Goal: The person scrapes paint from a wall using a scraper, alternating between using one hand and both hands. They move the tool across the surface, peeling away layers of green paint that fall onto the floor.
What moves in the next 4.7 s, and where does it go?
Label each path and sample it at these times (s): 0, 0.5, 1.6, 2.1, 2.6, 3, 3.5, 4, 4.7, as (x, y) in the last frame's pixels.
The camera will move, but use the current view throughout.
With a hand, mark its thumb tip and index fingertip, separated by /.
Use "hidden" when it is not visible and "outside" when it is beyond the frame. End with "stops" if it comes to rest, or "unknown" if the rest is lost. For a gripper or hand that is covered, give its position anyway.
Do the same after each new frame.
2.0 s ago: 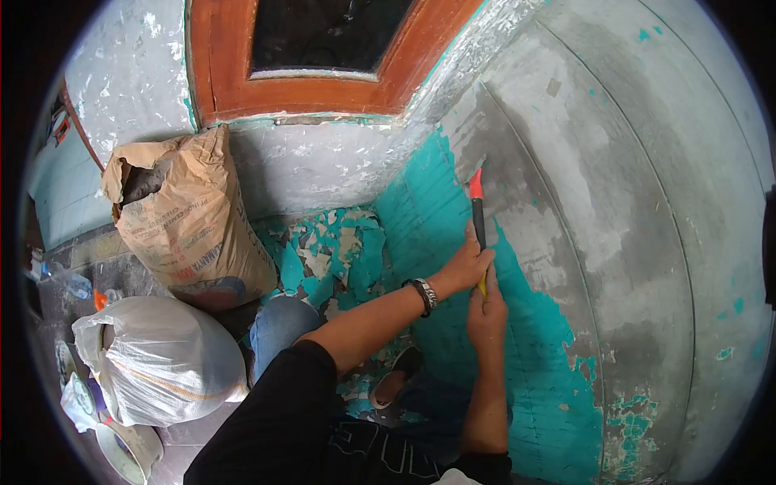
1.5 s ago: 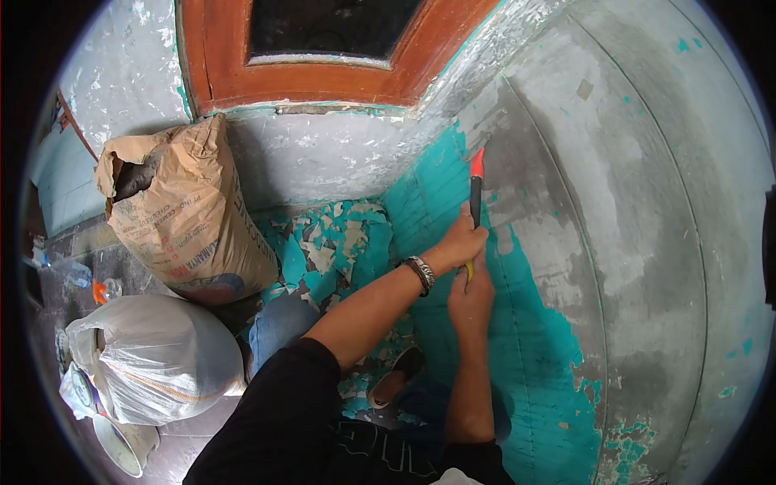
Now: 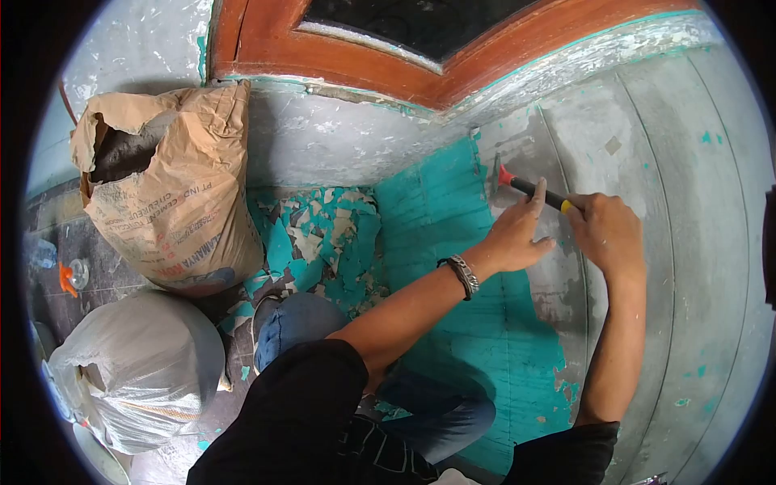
paint scraper with red, black and yellow handle: (542, 194) (520, 181) (495, 194) (490, 198) (489, 200) (474, 211) (466, 184) (491, 211) (480, 191)
left hand: (548, 244)/(537, 178) (523, 230)/(517, 170) (501, 216)/(484, 191) (491, 224)/(477, 193) (485, 230)/(477, 196) (471, 238)/(460, 206) (465, 208)/(455, 176) (493, 237)/(481, 204) (481, 210)/(476, 178)
right hand: (572, 209)/(574, 210) (549, 205)/(552, 201) (491, 245)/(501, 221) (482, 255)/(495, 233) (468, 262)/(484, 236) (454, 258)/(467, 242) (441, 226)/(458, 213) (473, 264)/(484, 245) (456, 237)/(475, 222)

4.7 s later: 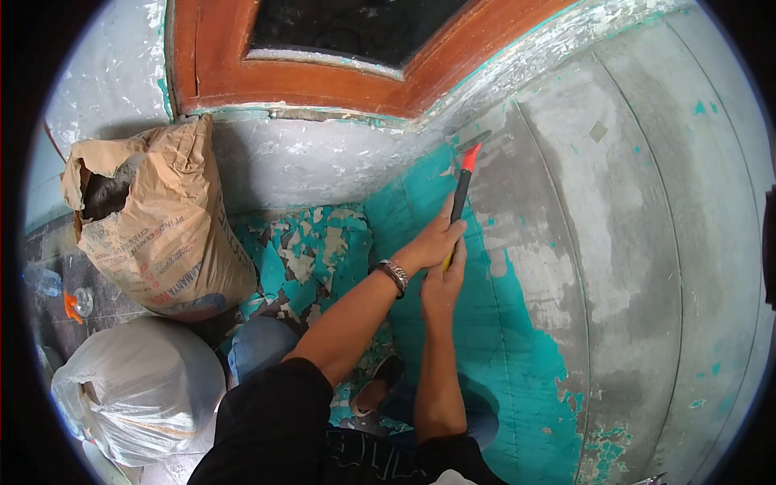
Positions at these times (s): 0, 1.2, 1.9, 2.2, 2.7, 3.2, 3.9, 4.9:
paint scraper with red, black and yellow handle: (460, 198) (464, 201) (455, 218) (456, 218) (455, 210) (455, 207) (453, 193) (459, 189)
left hand: (461, 217)/(455, 185) (468, 223)/(453, 193) (457, 237)/(442, 208) (459, 238)/(444, 207) (458, 228)/(445, 198) (459, 222)/(448, 191) (458, 207)/(447, 180) (464, 206)/(454, 175)
right hand: (437, 249)/(457, 230) (448, 254)/(462, 235) (439, 272)/(441, 256) (439, 271)/(446, 256) (433, 264)/(448, 248) (435, 262)/(456, 241) (434, 246)/(453, 226) (436, 242)/(459, 220)

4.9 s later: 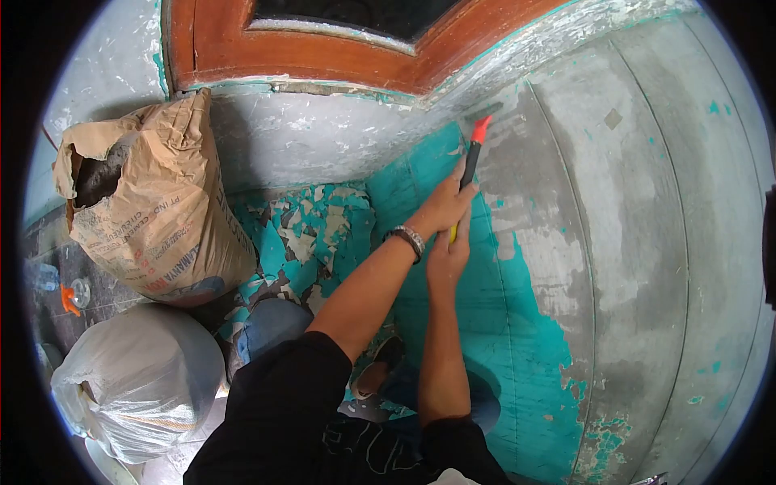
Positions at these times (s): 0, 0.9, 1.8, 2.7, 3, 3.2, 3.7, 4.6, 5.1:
paint scraper with red, black and yellow handle: (469, 169) (500, 158) (468, 172) (484, 177) (479, 173) (482, 176) (480, 171) (482, 290) (497, 303)
left hand: (474, 186)/(464, 154) (500, 181)/(489, 137) (475, 192)/(460, 160) (482, 204)/(475, 170) (479, 200)/(470, 170) (481, 202)/(472, 174) (477, 195)/(469, 173) (366, 174)/(362, 167) (398, 286)/(388, 279)
right hand: (446, 223)/(469, 201) (469, 217)/(491, 198) (449, 226)/(467, 209) (471, 230)/(485, 212) (467, 226)/(471, 207) (472, 230)/(481, 210) (467, 225)/(474, 208) (485, 343)/(492, 323) (490, 351)/(496, 329)

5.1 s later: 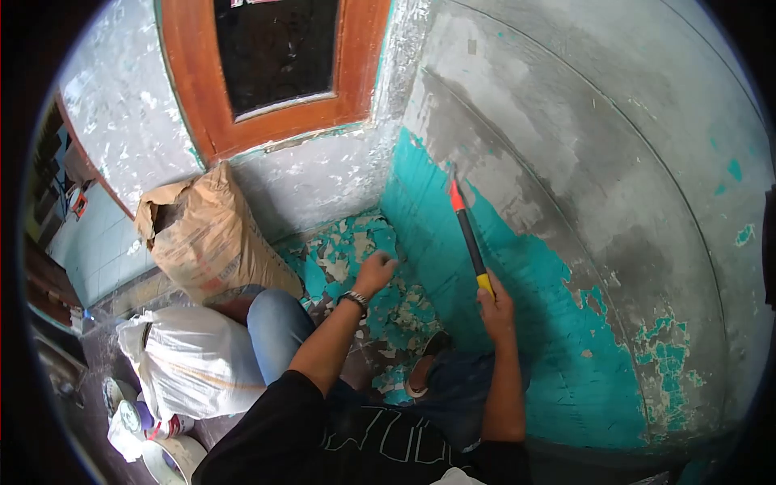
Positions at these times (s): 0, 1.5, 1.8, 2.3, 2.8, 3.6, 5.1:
paint scraper with red, black and yellow handle: (470, 240) (419, 201) (466, 270) (514, 328) (517, 325) (424, 234) (411, 186)
left hand: (395, 260)/(390, 260) (428, 243)/(410, 230) (460, 293)/(448, 255) (518, 334)/(506, 297) (524, 325)/(516, 307) (435, 226)/(424, 221) (421, 198)/(409, 180)
right hand: (481, 287)/(485, 268) (425, 236)/(429, 221) (462, 326)/(472, 306) (507, 386)/(518, 366) (508, 383)/(524, 364) (422, 289)/(435, 266) (408, 224)/(420, 205)

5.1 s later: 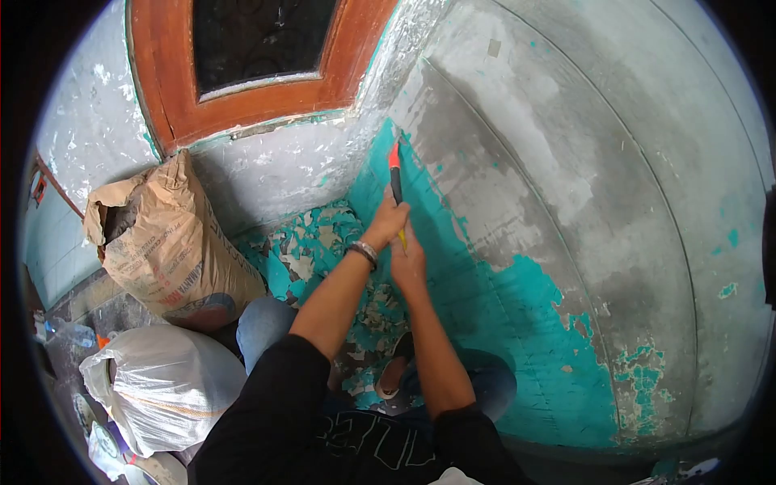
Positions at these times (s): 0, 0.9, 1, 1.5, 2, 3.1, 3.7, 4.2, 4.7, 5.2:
paint scraper with red, black and yellow handle: (396, 189) (452, 238) (451, 231) (456, 230) (438, 204) (405, 188) (401, 187) (451, 167) (425, 139) (427, 139)
left hand: (405, 202)/(392, 179) (459, 262)/(438, 222) (458, 257)/(440, 219) (464, 255)/(442, 214) (447, 233)/(425, 202) (410, 207)/(404, 184) (404, 204)/(396, 178) (465, 191)/(440, 161) (445, 139)/(447, 145) (446, 139)/(448, 144)
right hand: (394, 234)/(407, 212) (443, 298)/(459, 275) (442, 293)/(457, 270) (451, 296)/(465, 272) (435, 264)/(449, 241) (401, 238)/(415, 217) (395, 235)/(404, 217) (483, 215)/(481, 189) (455, 172)/(449, 149) (455, 177)/(447, 149)

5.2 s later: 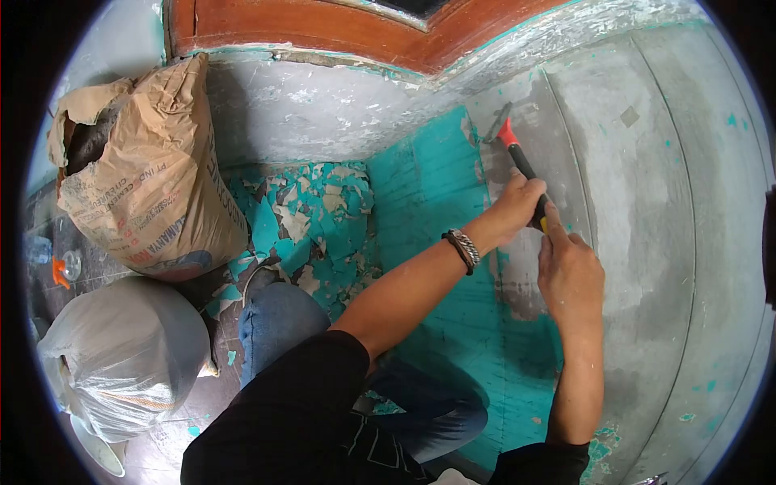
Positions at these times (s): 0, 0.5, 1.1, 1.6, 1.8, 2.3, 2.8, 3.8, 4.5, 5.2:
paint scraper with red, black and yellow handle: (527, 173) (515, 159) (512, 173) (517, 207) (520, 223) (483, 208) (470, 157) (495, 321) (483, 343) (498, 304)
left hand: (542, 181)/(537, 185) (527, 168)/(526, 173) (524, 183)/(523, 186) (527, 217)/(527, 208) (532, 237)/(525, 213) (488, 222)/(477, 184) (478, 170)/(465, 139) (496, 343)/(489, 309) (484, 363)/(484, 324) (499, 322)/(492, 283)
right hand: (546, 239)/(551, 204) (533, 225)/(539, 191) (515, 245)/(525, 211) (514, 277)/(529, 243) (517, 296)/(524, 265) (462, 273)/(479, 248) (454, 215)/(468, 191) (476, 379)/(492, 359) (454, 385)/(474, 371) (470, 360)/(493, 343)

